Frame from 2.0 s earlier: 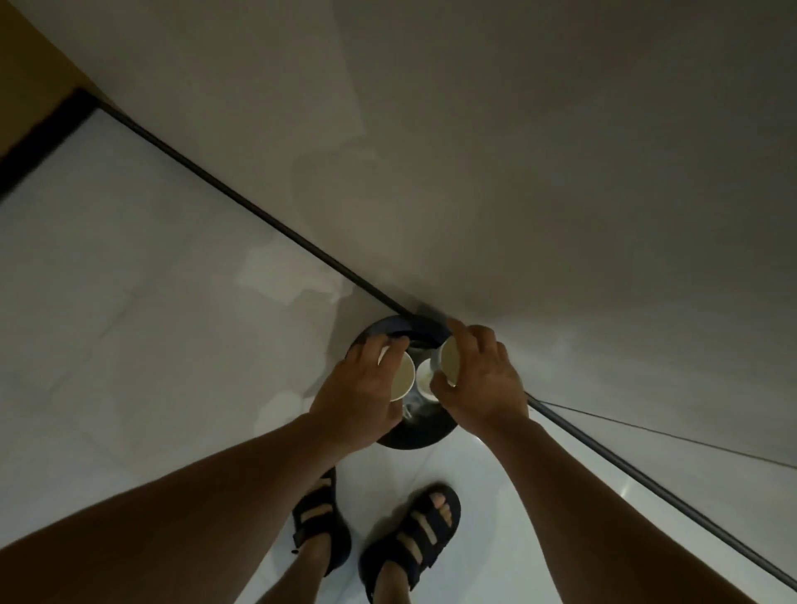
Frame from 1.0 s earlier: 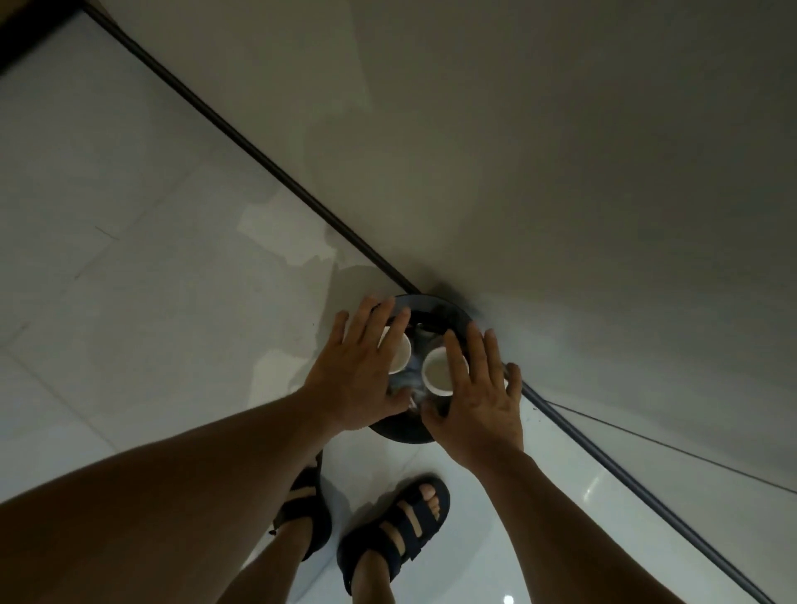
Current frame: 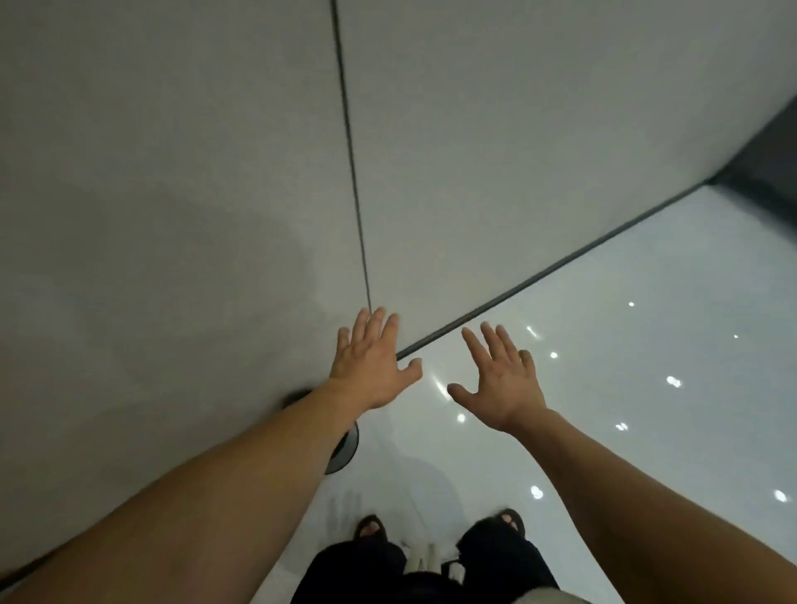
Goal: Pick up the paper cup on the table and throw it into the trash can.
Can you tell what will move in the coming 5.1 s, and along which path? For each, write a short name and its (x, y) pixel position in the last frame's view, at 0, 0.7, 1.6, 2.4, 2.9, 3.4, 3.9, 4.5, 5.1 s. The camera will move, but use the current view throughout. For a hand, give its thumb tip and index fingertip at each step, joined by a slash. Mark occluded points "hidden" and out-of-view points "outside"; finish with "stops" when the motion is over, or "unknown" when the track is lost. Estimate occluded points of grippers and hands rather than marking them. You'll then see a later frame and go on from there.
left hand: (417, 356)/(393, 309) outside outside outside outside outside outside outside outside
right hand: (448, 379)/(468, 323) outside outside outside outside outside outside outside outside

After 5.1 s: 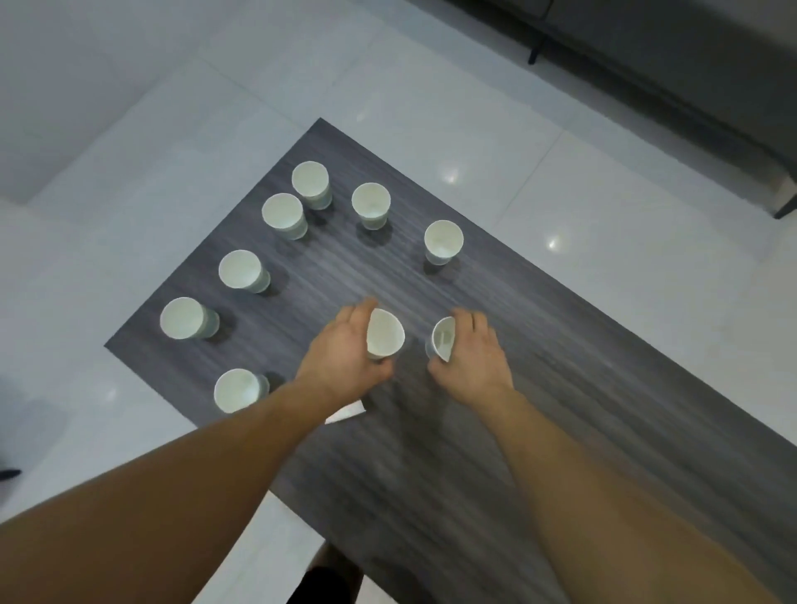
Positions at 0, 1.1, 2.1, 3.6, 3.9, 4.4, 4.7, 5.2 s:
white and blue paper cup: (382, 335) hidden hidden hidden hidden outside outside outside
white and blue paper cup: (443, 339) hidden hidden hidden hidden outside outside outside

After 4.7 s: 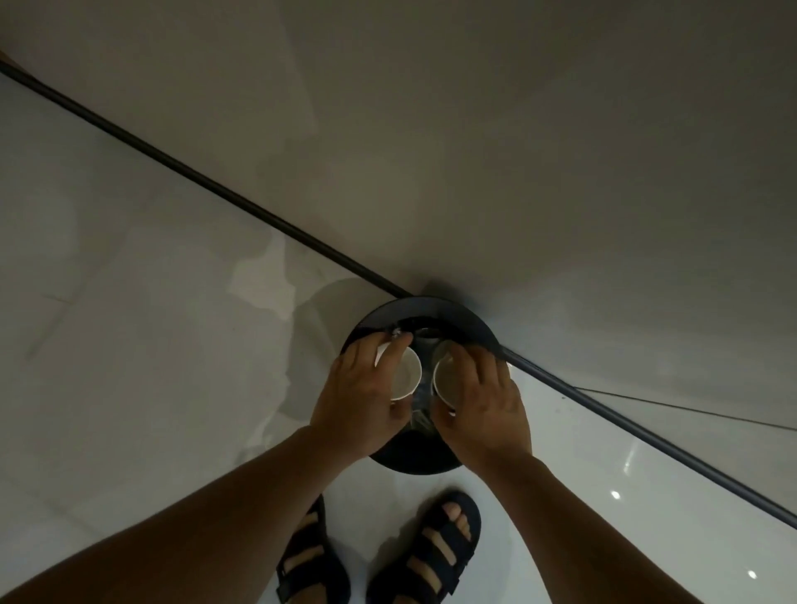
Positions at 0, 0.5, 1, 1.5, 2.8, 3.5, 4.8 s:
left hand: (413, 403)/(408, 335) (412, 419)/(393, 311) unknown
right hand: (427, 401)/(452, 352) (437, 426)/(476, 341) unknown

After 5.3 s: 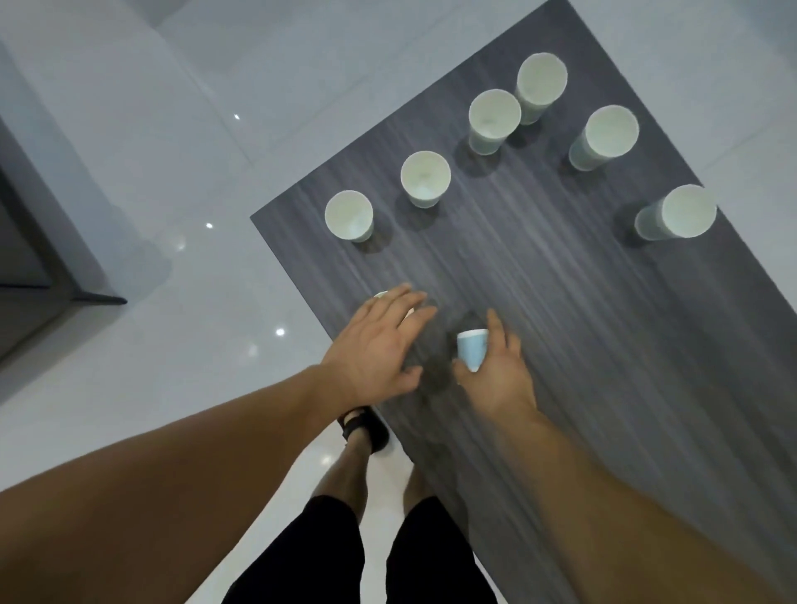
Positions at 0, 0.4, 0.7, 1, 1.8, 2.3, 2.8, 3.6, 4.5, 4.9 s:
white and blue paper cup: (473, 350) (408, 337) (323, 348) (279, 360) outside outside outside hidden hidden outside
white and blue paper cup: (391, 306) (391, 306) (391, 306) (388, 325) outside outside outside outside outside outside
left hand: (419, 367)/(429, 303) (398, 361)/(407, 292) (336, 377)/(315, 317) (295, 379)/(260, 322) outside outside unknown
right hand: (453, 360)/(491, 314) (375, 343)/(391, 304) (367, 320)/(388, 269) (382, 351)/(369, 299) outside outside outside outside unknown

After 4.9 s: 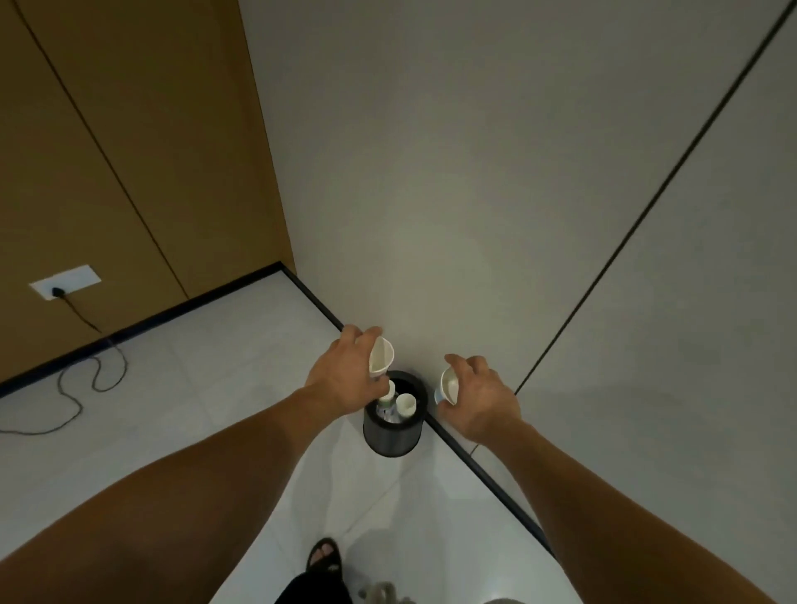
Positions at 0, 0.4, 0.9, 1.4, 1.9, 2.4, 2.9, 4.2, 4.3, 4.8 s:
white and blue paper cup: (380, 357) (378, 308) (385, 325) (390, 375) (387, 379) (387, 379) hidden hidden hidden hidden
white and blue paper cup: (447, 387) (424, 343) (414, 359) (406, 401) (405, 400) (405, 400) hidden hidden hidden hidden
left hand: (388, 376)/(377, 325) (382, 327)/(379, 291) (389, 341)/(386, 316) (393, 388)/(394, 369) (395, 394)/(395, 371) (384, 337)/(385, 314) (419, 343)/(447, 315) unknown
right hand: (438, 401)/(448, 352) (413, 351)/(429, 319) (405, 365)/(417, 344) (398, 408)/(409, 390) (397, 414)/(409, 388) (389, 355)/(413, 330) (429, 370)/(478, 356) unknown

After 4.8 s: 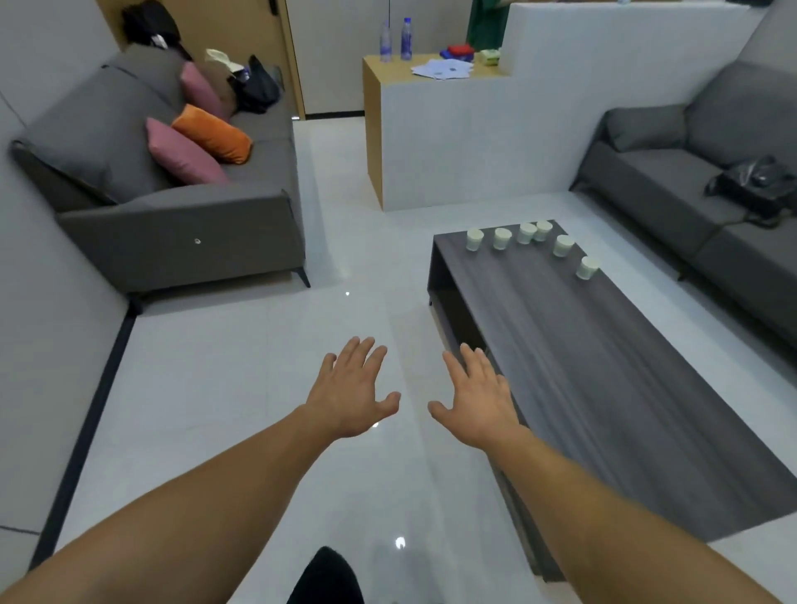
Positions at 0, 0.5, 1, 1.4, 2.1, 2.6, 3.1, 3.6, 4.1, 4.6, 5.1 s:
white and blue paper cup: (474, 239) (474, 239) (474, 239) (474, 239) (474, 239) (474, 219) (464, 222) (434, 185) (325, 201) (197, 307) (136, 507)
white and blue paper cup: (502, 238) (502, 238) (502, 238) (502, 238) (502, 238) (502, 238) (496, 239) (451, 190) (348, 187) (219, 269) (116, 428)
left hand: (397, 388)/(381, 341) (408, 249)/(400, 223) (443, 190)/(438, 172) (450, 177)/(447, 165) (457, 214)/(462, 208) (472, 213)/(479, 207) (469, 216)/(468, 210) (439, 184)/(432, 167) (336, 200)/(310, 189) (216, 293)/(173, 299) (149, 458)/(87, 519)
right hand: (426, 397)/(449, 346) (435, 263)/(452, 234) (461, 208)/(475, 190) (474, 194)/(485, 181) (466, 235)/(476, 226) (472, 199)/(481, 208) (491, 239)/(499, 235) (448, 191)/(450, 184) (347, 194)/(335, 181) (228, 276)/(190, 273) (137, 425)/(68, 462)

